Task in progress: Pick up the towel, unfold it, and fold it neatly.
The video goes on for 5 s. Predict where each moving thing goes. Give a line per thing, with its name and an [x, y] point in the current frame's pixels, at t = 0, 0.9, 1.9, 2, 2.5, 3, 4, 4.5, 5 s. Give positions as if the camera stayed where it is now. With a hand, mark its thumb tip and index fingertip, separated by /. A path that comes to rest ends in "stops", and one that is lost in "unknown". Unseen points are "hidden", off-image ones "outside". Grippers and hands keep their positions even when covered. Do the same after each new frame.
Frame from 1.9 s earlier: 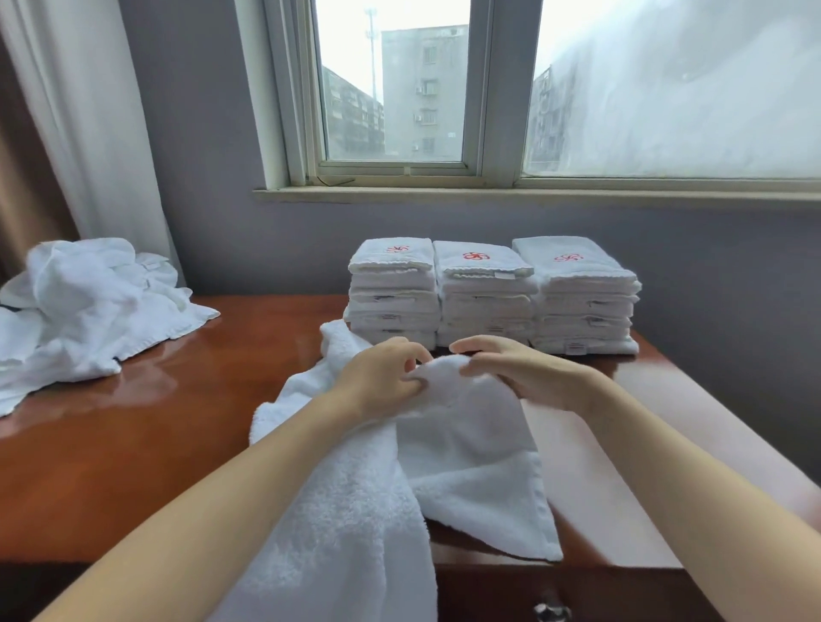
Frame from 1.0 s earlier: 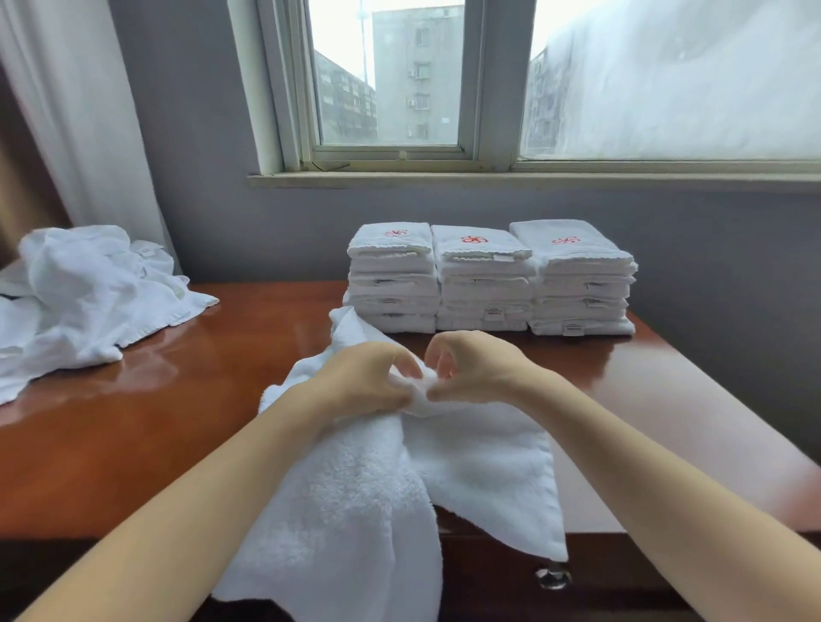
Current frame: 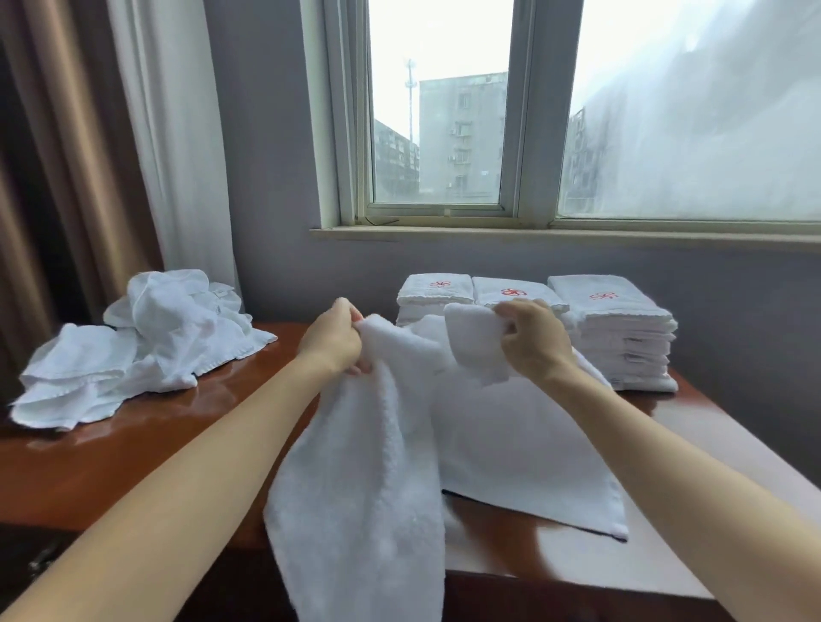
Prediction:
white towel with red flower logo: [430, 436] [423, 433] [492, 488] [493, 488] [513, 473] [511, 479] [491, 496] [514, 489] [498, 454]
left hand: [348, 328]/[358, 326] [401, 374]/[400, 377] [557, 396]/[542, 408] [557, 406]/[541, 414] [557, 396]/[544, 388] [539, 392]/[541, 382] [569, 454]/[554, 458] [564, 435]/[566, 438] [587, 426]/[583, 402]
right hand: [521, 333]/[493, 324] [506, 416]/[498, 434] [637, 412]/[618, 402] [621, 404]/[597, 387] [645, 359]/[637, 349] [637, 428]/[637, 412] [642, 487]/[687, 486] [606, 445]/[610, 419] [633, 432]/[628, 410]

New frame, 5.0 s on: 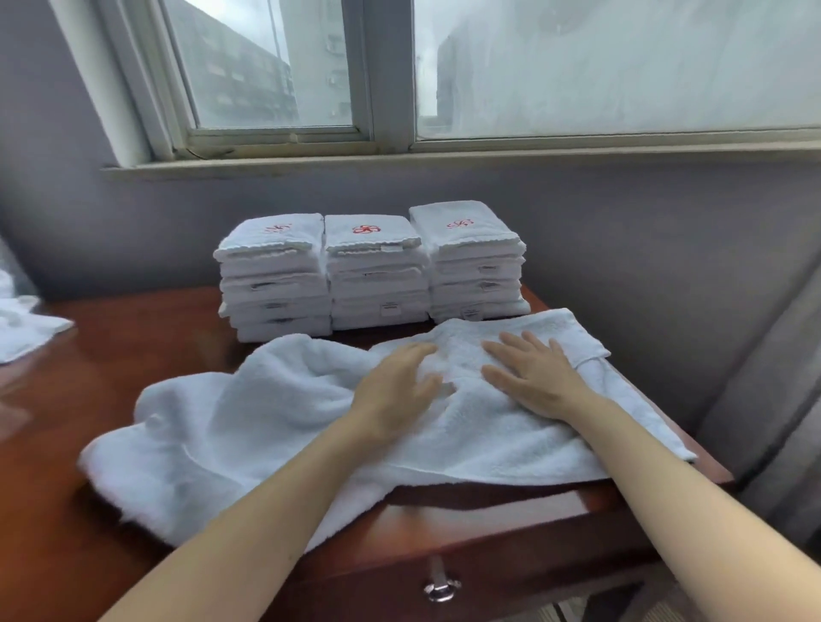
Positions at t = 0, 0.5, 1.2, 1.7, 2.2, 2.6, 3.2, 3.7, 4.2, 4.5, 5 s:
white towel with red flower logo: [353, 417] [377, 417] [318, 425] [293, 430] [254, 444] [286, 459] [295, 456] [269, 473] [249, 481] [246, 479] [253, 467]
left hand: [438, 370]/[436, 344] [170, 382]/[172, 354] [144, 340]/[160, 353] [81, 329]/[70, 291] outside [113, 422]/[113, 395] [111, 401]/[111, 392] outside outside outside outside
right hand: [484, 366]/[483, 341] [231, 357]/[221, 337] [161, 358]/[149, 360] [130, 318]/[143, 313] [46, 359]/[7, 314] [183, 368]/[188, 340] [170, 360]/[182, 367] [83, 445]/[65, 436] [37, 476]/outside [71, 427]/[12, 443] [124, 404]/[121, 380]

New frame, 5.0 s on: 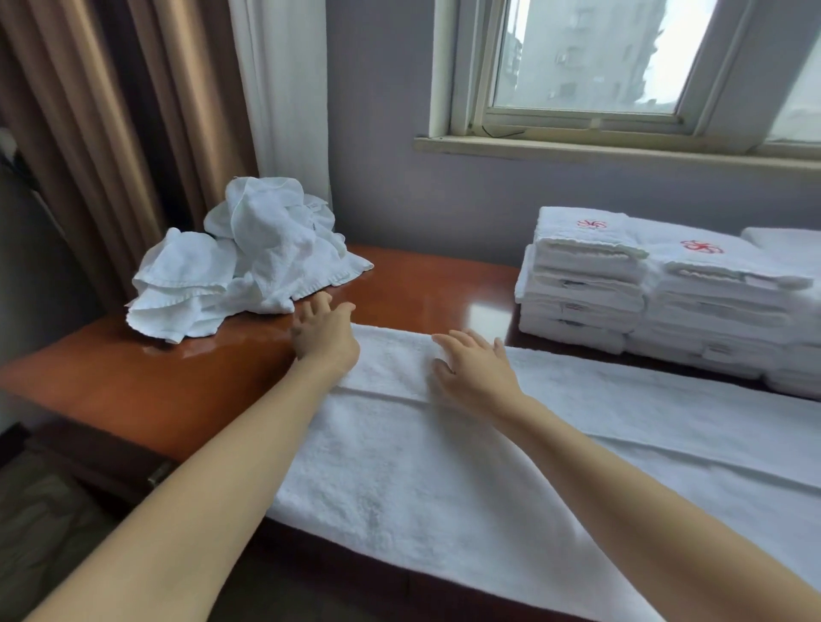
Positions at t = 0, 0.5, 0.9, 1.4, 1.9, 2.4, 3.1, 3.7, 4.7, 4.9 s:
white towel with red flower logo: [526, 462] [547, 477] [578, 485] [611, 499] [660, 504] [705, 554] [690, 455] [669, 445] [682, 471] [639, 462]
left hand: [335, 334]/[350, 301] [458, 363]/[447, 334] [633, 404]/[609, 363] [686, 448]/[662, 392] outside/[711, 528] outside [672, 383]/[650, 388] [667, 393]/[671, 389] [701, 418]/[696, 398] [599, 407]/[598, 386]
right hand: [439, 358]/[433, 334] [506, 375]/[507, 349] [688, 414]/[685, 388] [778, 467]/[782, 426] outside outside outside outside/[815, 424] outside [668, 442]/[650, 397]

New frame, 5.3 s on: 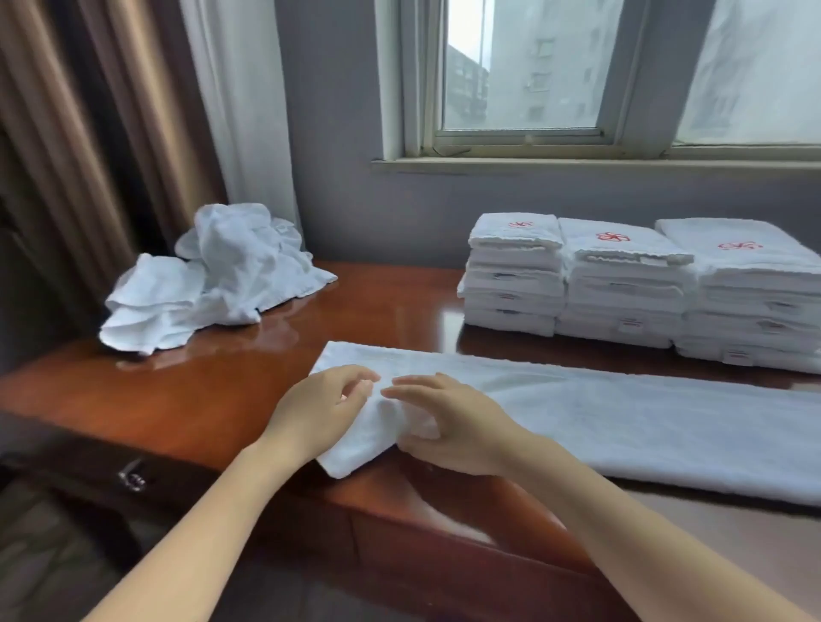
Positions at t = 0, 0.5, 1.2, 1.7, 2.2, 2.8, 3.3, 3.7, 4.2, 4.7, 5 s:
white towel with red flower logo: [552, 417] [512, 413] [506, 413] [510, 409] [486, 403] [493, 401] [594, 417] [613, 422] [602, 418] [541, 405] [517, 402]
left hand: [366, 380]/[379, 377] [303, 371]/[316, 366] [287, 388]/[307, 371] [343, 369]/[346, 347] [292, 353]/[252, 350] [292, 324]/[267, 320] [459, 259]/[468, 286] [523, 358]/[522, 352] [509, 379]/[491, 345] [437, 363]/[418, 336] [483, 366]/[476, 344]
right hand: [402, 437]/[382, 390] [354, 367]/[340, 347] [369, 353]/[358, 337] [369, 372]/[372, 345] [344, 383]/[351, 354] [344, 383]/[350, 356] [473, 300]/[452, 305] [584, 379]/[591, 343] [526, 385]/[538, 354] [458, 377]/[478, 344] [537, 382]/[543, 361]

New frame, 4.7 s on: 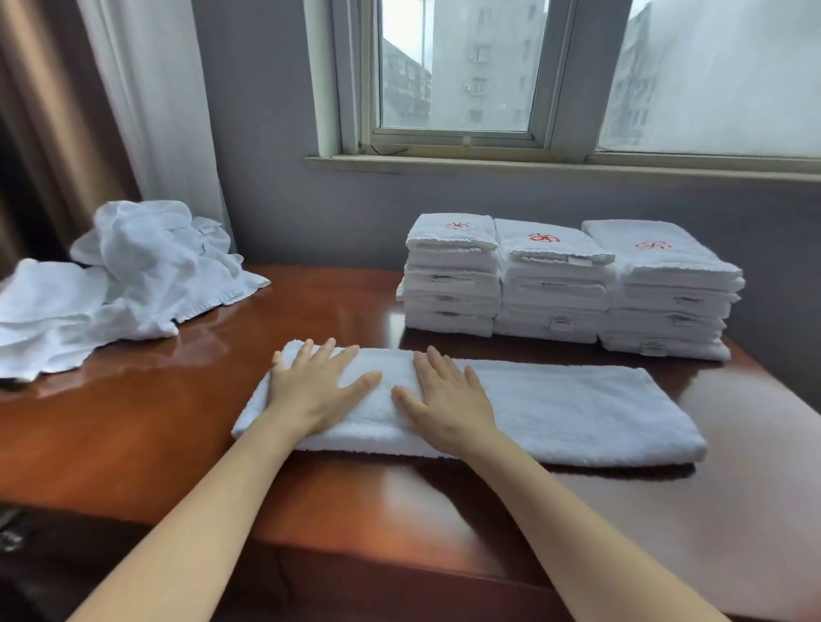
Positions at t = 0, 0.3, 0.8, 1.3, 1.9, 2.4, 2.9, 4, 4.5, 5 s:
white towel with red flower logo: [481, 408] [461, 406] [446, 406] [450, 403] [419, 390] [335, 398] [341, 399] [342, 406] [333, 404] [353, 394]
left hand: [375, 371]/[357, 343] [422, 372]/[416, 349] [566, 398]/[558, 366] [567, 399]/[567, 370] [416, 245]/[448, 247] [276, 299]/[312, 339] [310, 335]/[281, 357] [319, 343]/[335, 335] [298, 347]/[312, 344] [297, 356]/[297, 369]
right hand: [397, 385]/[418, 349] [476, 385]/[482, 362] [605, 384]/[602, 363] [611, 390]/[643, 380] [441, 249]/[451, 216] [301, 328]/[312, 297] [363, 325]/[333, 303] [315, 376]/[336, 347] [346, 370]/[361, 355] [361, 402]/[350, 393]

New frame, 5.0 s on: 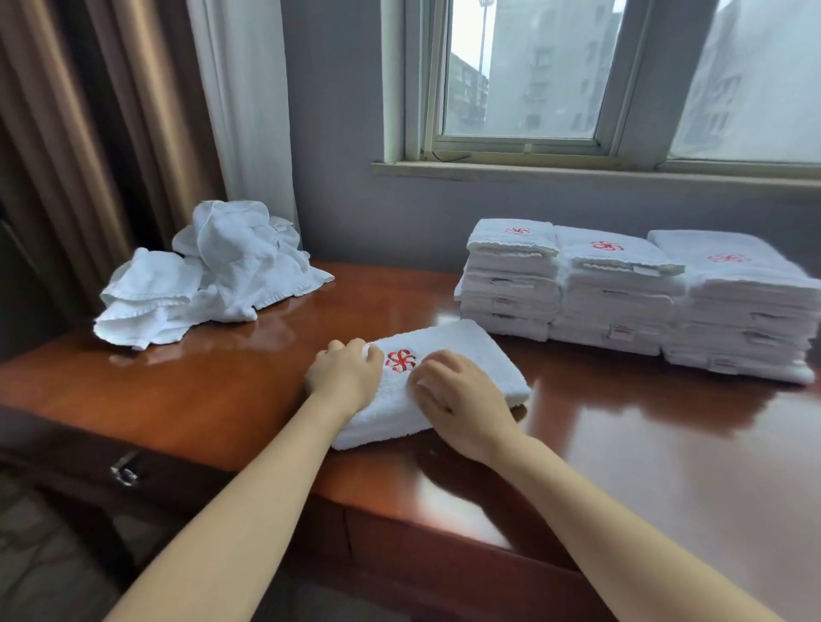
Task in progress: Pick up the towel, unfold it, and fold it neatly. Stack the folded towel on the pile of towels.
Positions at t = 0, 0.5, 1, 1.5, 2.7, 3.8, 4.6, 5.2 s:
white towel with red flower logo: [417, 381] [470, 394] [478, 396] [483, 393] [510, 217] [524, 229] stops
crumpled white towel: [240, 257] [240, 257] [240, 257] [240, 257] [240, 257] [240, 257] [240, 257] [253, 285]
left hand: [364, 344]/[361, 357] [456, 406]/[445, 376] [441, 436]/[462, 377] [437, 447]/[465, 369] [479, 205]/[490, 153] [337, 273]/[343, 254] [212, 293]/[210, 282] [218, 285]/[219, 297]
right hand: [423, 390]/[413, 380] [526, 401]/[513, 398] [557, 427]/[542, 388] [580, 455]/[560, 370] [571, 202]/[570, 152] [376, 251]/[361, 229] [268, 289]/[246, 254] [266, 307]/[273, 303]

